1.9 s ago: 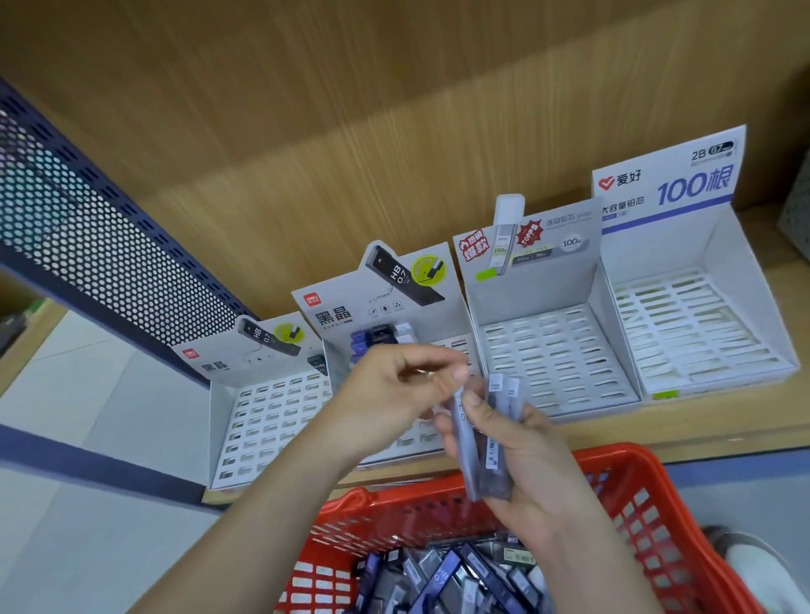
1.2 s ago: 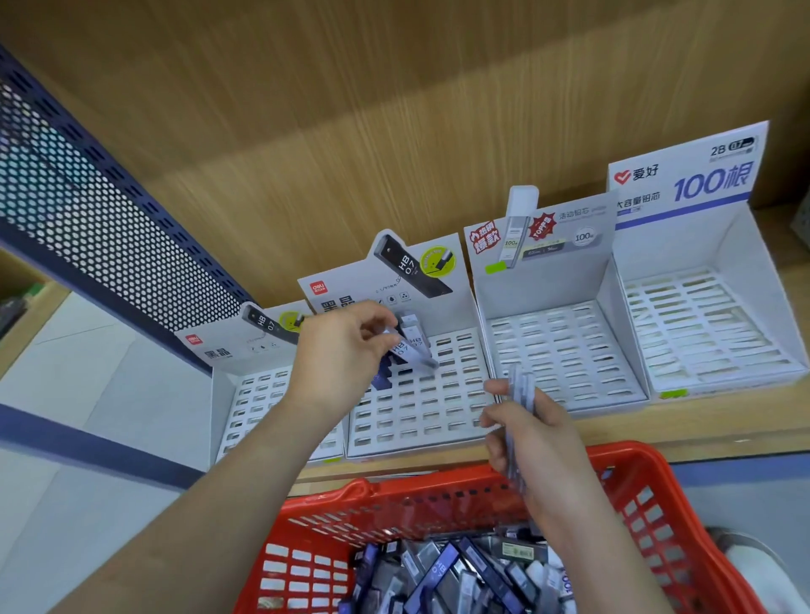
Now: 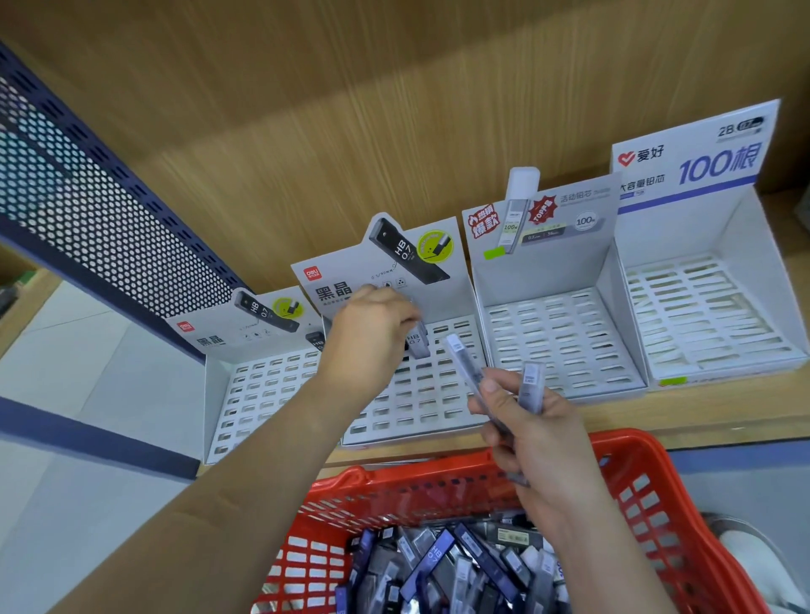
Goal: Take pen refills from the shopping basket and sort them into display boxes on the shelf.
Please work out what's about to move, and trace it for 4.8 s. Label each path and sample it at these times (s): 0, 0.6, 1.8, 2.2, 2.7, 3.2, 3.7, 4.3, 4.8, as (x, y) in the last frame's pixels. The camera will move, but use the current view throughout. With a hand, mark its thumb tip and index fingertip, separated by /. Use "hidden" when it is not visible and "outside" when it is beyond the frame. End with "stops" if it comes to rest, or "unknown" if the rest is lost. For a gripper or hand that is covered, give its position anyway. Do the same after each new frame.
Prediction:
translucent white refill case: (472, 377) (438, 385) (415, 356) stops
translucent white refill case: (526, 415) (513, 407) (480, 423) (458, 391) (440, 424) (403, 387) (410, 372) (416, 360) (417, 363)
left hand: (402, 321)/(413, 323) (404, 353)/(410, 354) (396, 334)/(403, 327) (441, 432)/(440, 402) (407, 427)/(403, 380) (364, 366)/(364, 354) (397, 359)/(402, 344) (394, 344)/(405, 327) (404, 351)/(409, 339)
right hand: (480, 382)/(474, 373) (468, 380)/(462, 387) (451, 389)/(434, 396) (460, 369)/(444, 369) (424, 418)/(395, 410) (454, 405)/(434, 400) (461, 455)/(440, 420) (454, 466)/(437, 424) (456, 462)/(434, 414)

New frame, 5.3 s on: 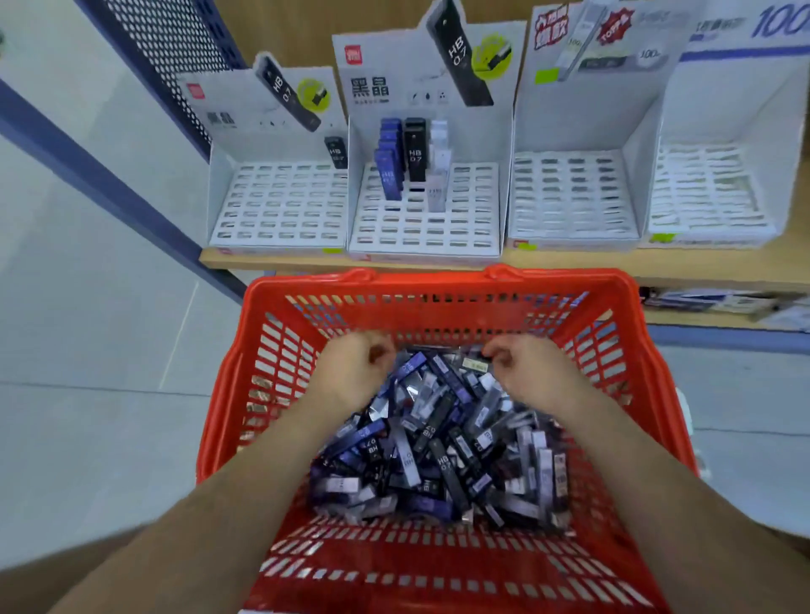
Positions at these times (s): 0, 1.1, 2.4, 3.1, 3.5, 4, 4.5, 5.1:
translucent white refill case: hidden hidden (390, 196) (425, 206) (435, 198) (435, 202) (437, 197) (435, 194)
blue refill case: hidden (395, 420) (468, 231) (514, 241) (497, 224) (497, 225) (529, 230) (450, 211)
translucent white refill case: hidden hidden hidden hidden hidden hidden (502, 231) (484, 247)
small white refill case: hidden hidden hidden hidden hidden hidden (535, 200) (479, 223)
left hand: (388, 352)/(393, 354) (393, 424)/(382, 409) (365, 182)/(373, 164) (415, 191)/(426, 178) (432, 185)/(429, 180) (454, 145)/(439, 145) (450, 124)/(449, 130) (417, 163)/(415, 156)
right hand: (498, 359)/(483, 349) (464, 375)/(463, 387) (429, 199)/(423, 208) (475, 237)/(475, 227) (475, 238)/(473, 242) (475, 241)/(472, 244) (488, 214)/(479, 200) (468, 200)/(429, 226)

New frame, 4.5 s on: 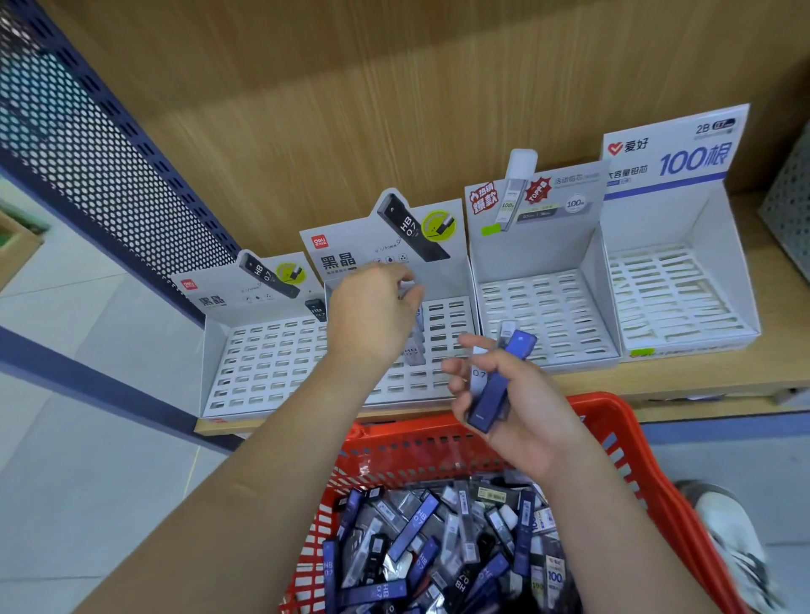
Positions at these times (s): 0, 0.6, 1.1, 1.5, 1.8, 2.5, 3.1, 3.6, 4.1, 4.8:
blue refill case: (501, 381) (416, 393) (383, 389) (341, 341) (360, 344) (362, 340) stops
translucent white refill case: (480, 373) (458, 412) (447, 399) (470, 397) (472, 401) (449, 406) (363, 381) (385, 384) (403, 362) (413, 358)
small white refill case: (505, 339) (453, 380) (460, 375) (490, 380) (491, 384) (470, 393) (422, 412) (442, 393) (473, 386) (482, 390)
left hand: (413, 280)/(414, 282) (380, 340)/(377, 332) (346, 384)/(348, 357) (322, 331)/(332, 316) (334, 328)/(353, 314) (375, 329)/(390, 321) (334, 356)/(329, 352) (357, 374)/(359, 358) (387, 348)/(384, 359) (405, 344)/(409, 349)
right hand: (462, 360)/(453, 343) (431, 374)/(402, 395) (419, 375)/(406, 384) (455, 364)/(438, 363) (457, 364)/(439, 363) (431, 389)/(407, 389) (378, 421)/(377, 387) (396, 402)/(398, 350) (468, 394)/(459, 366) (468, 387)/(474, 368)

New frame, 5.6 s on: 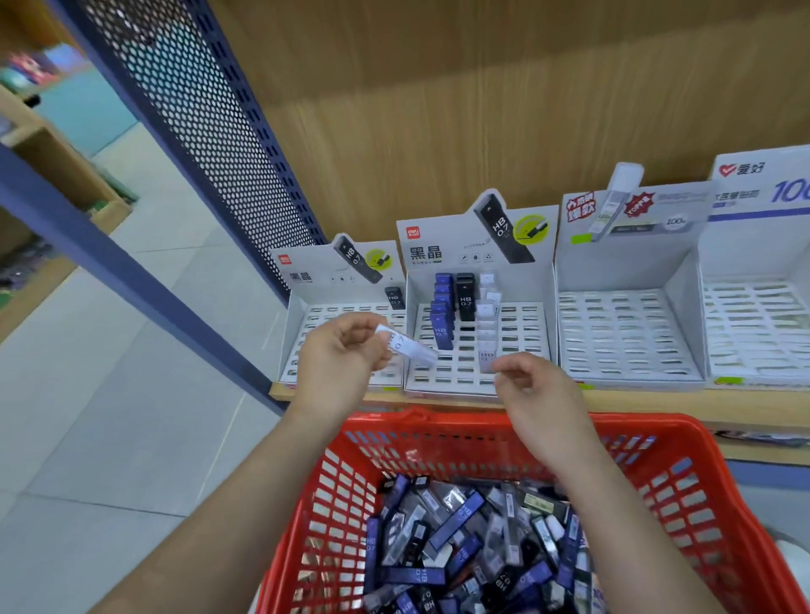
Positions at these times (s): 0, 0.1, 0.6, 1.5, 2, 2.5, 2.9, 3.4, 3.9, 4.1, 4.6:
small white refill case: (406, 346) (387, 334) (370, 299) stops
blue refill case: hidden hidden hidden hidden hidden hidden hidden hidden (420, 514) (424, 502) (412, 470)
black refill case: hidden hidden hidden hidden hidden hidden hidden hidden (504, 549) (493, 516) (500, 480)
small blue refill case: hidden hidden hidden hidden hidden hidden hidden hidden (497, 503) (479, 497) (488, 454)
blue case and clear refill pack bunch: hidden hidden hidden hidden hidden hidden hidden hidden (475, 561) (497, 562) (492, 531)
left hand: (381, 335)/(384, 324) (364, 323)/(368, 307) (351, 293)/(356, 282) (360, 297)/(369, 291) (431, 535)/(439, 529) (428, 605)/(437, 564) (455, 607)/(434, 589) outside/(425, 597) (430, 540)/(452, 535) (458, 532)/(463, 507) (405, 434)/(423, 435)
right hand: (497, 374)/(483, 366) (497, 383)/(486, 358) (529, 397)/(517, 379) (385, 406)/(379, 357) (562, 546)/(546, 492) (540, 568)/(565, 513) outside/(553, 565) outside (480, 544)/(472, 530) (454, 539)/(449, 529) (440, 516)/(439, 494)

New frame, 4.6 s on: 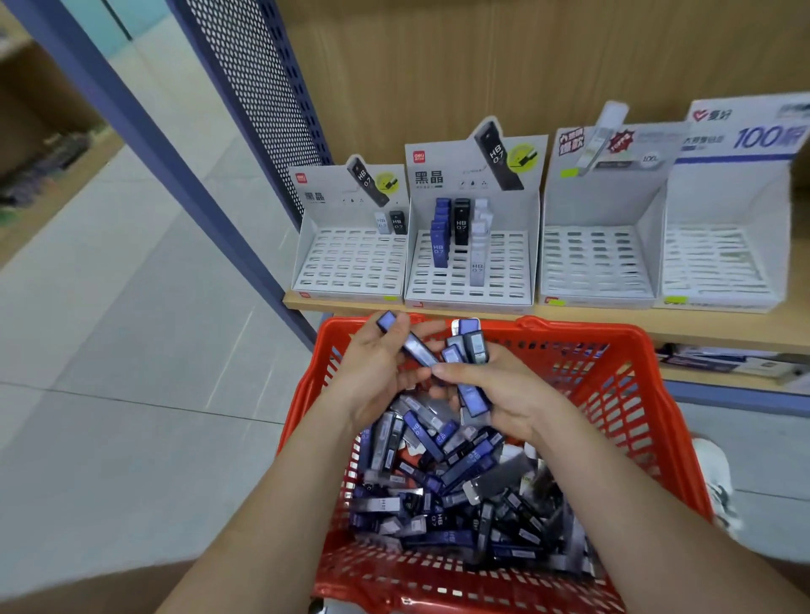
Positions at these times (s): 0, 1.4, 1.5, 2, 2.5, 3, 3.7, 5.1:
blue refill case: (409, 342) (437, 251) stops
black refill case: (477, 349) (520, 293) (520, 293) (489, 284) (448, 260) (409, 234) (395, 222) (394, 222)
small blue refill case: (470, 330) (513, 279) (512, 277) (507, 272) (502, 267) (449, 265) (398, 249) (398, 234)
black refill case: hidden hidden hidden hidden (496, 277) (452, 269) (400, 259) (381, 253)
blue case and clear refill pack bunch: (467, 385) (506, 322) (506, 321) (489, 329) (503, 308) (453, 303) (410, 288) (411, 275)
left hand: (405, 312)/(420, 317) (427, 234)/(436, 224) (432, 235)/(438, 229) (503, 295)/(494, 277) (444, 243)/(439, 225) (404, 222)/(403, 210) (385, 213)/(389, 206) (378, 268)/(383, 242)
right hand: (429, 373)/(429, 360) (488, 283)/(489, 294) (486, 285)/(489, 295) (466, 314)/(467, 297) (473, 271)/(477, 282) (429, 260)/(430, 280) (379, 263)/(387, 265) (386, 231)/(380, 239)

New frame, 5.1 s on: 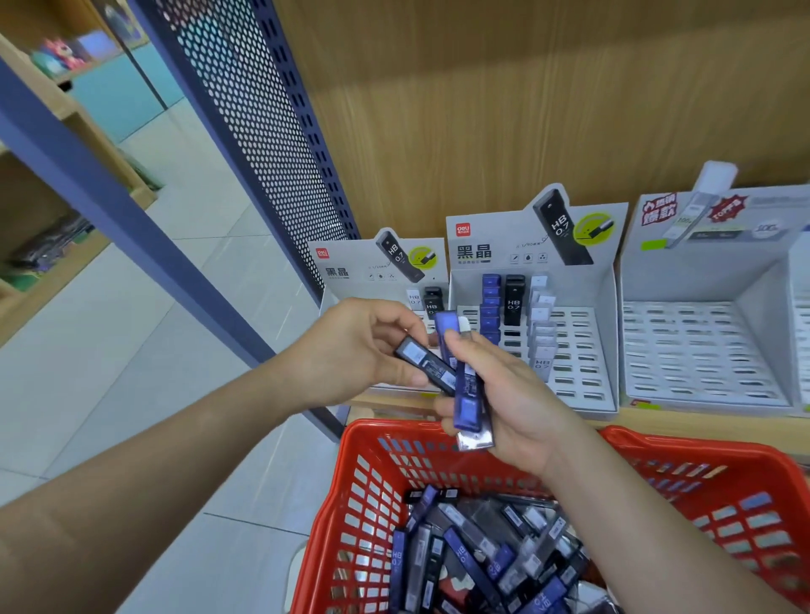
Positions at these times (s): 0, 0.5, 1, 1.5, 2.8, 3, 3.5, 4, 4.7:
small blue refill case: (449, 339) (433, 356) (394, 356) (389, 291) (398, 299) (397, 298) (395, 295) hidden hidden
black refill case: (428, 365) (417, 398) (413, 406) (414, 374) (422, 359) (421, 356) (391, 318) (406, 304) (429, 311)
blue case and clear refill pack bunch: (470, 396) (472, 424) (461, 419) (449, 400) (455, 389) (453, 386) (451, 401) (446, 389) (459, 394)
left hand: (424, 384)/(430, 349) (424, 349)/(437, 338) (391, 328)/(392, 321) (382, 278)/(372, 281) (387, 286)/(401, 283) (417, 310)/(427, 307) (374, 300)/(382, 308) (398, 297)/(399, 290) (427, 296)/(428, 284)
right hand: (435, 337)/(425, 345) (411, 393)/(400, 370) (409, 409)/(404, 390) (407, 384)/(413, 377) (415, 363)/(416, 354) (416, 358)/(416, 347) (425, 347)/(417, 365) (417, 361)/(408, 356) (434, 362)/(414, 359)

